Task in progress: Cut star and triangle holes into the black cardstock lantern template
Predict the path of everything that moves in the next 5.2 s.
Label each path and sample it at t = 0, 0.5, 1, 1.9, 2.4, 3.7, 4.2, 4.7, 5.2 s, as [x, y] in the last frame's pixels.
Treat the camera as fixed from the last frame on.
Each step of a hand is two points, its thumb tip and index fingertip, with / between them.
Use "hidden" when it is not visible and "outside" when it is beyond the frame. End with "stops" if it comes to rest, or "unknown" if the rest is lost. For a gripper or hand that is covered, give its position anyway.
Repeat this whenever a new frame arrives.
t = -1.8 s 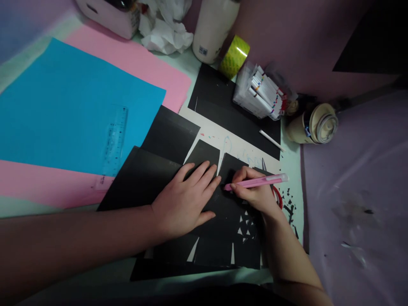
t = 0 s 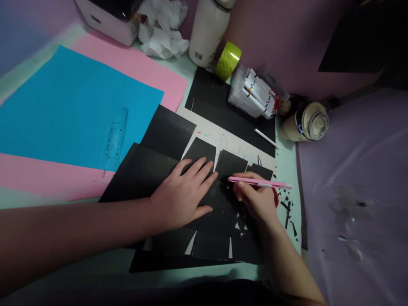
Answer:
pink pen-style craft knife: [259, 182] [255, 189] [253, 190] [253, 194] [249, 204] stops
right hand: [237, 181]/[235, 177] [232, 181]/[229, 179] [231, 181]/[227, 180] [231, 184]/[228, 182] [226, 190]/[223, 187] [227, 188]/[227, 191] [229, 187]/[228, 188] stops

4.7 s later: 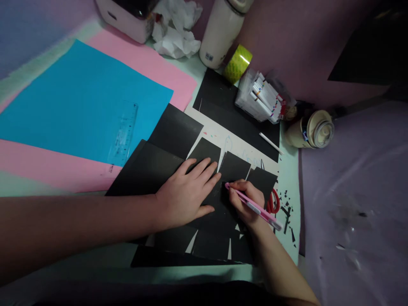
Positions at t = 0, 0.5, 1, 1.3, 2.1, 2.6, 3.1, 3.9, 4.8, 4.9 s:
pink pen-style craft knife: [253, 206] [252, 207] [252, 207] [251, 207] [252, 212] [263, 200] [259, 198] [258, 194] stops
right hand: [230, 190]/[229, 190] [229, 191]/[228, 190] [229, 190]/[229, 190] [228, 191]/[229, 189] [229, 191]/[228, 193] [237, 187]/[240, 183] [234, 186]/[236, 188] [232, 186]/[238, 189] stops

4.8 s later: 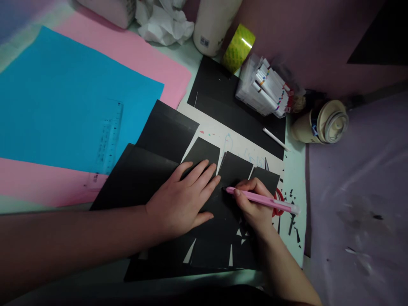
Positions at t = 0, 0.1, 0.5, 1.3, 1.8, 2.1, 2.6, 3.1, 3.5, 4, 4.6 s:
pink pen-style craft knife: [261, 200] [261, 200] [261, 199] [261, 199] [261, 198] [263, 198] [261, 198] [262, 199] [263, 200] [262, 205] [261, 211]
right hand: [234, 190]/[241, 195] [233, 190]/[241, 194] [232, 190]/[239, 194] [233, 190]/[240, 195] [233, 188]/[240, 194] [235, 187]/[242, 194] [232, 189]/[240, 194] [233, 188]/[240, 194] [234, 187]/[241, 194] [232, 189]/[232, 187] [233, 190]/[234, 192]

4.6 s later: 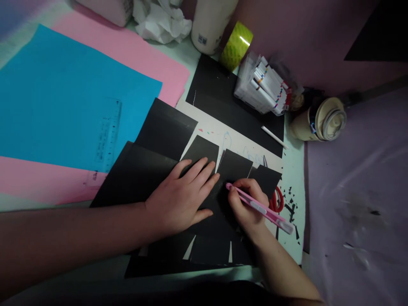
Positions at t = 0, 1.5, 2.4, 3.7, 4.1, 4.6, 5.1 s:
pink pen-style craft knife: [259, 207] [248, 218] stops
right hand: [232, 187]/[233, 189] [232, 190]/[230, 197] [231, 192]/[230, 198] [230, 191]/[229, 200] [230, 190]/[229, 195] stops

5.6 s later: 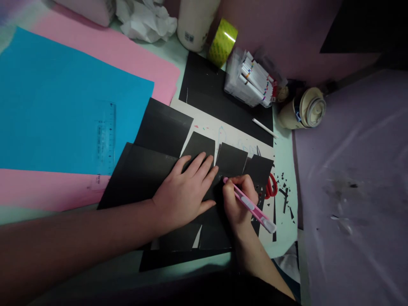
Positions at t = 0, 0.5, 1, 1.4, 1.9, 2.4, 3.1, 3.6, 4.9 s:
pink pen-style craft knife: [249, 204] [254, 195] [252, 200] [252, 202] [253, 203] [253, 203] [251, 202] [254, 204] [255, 201]

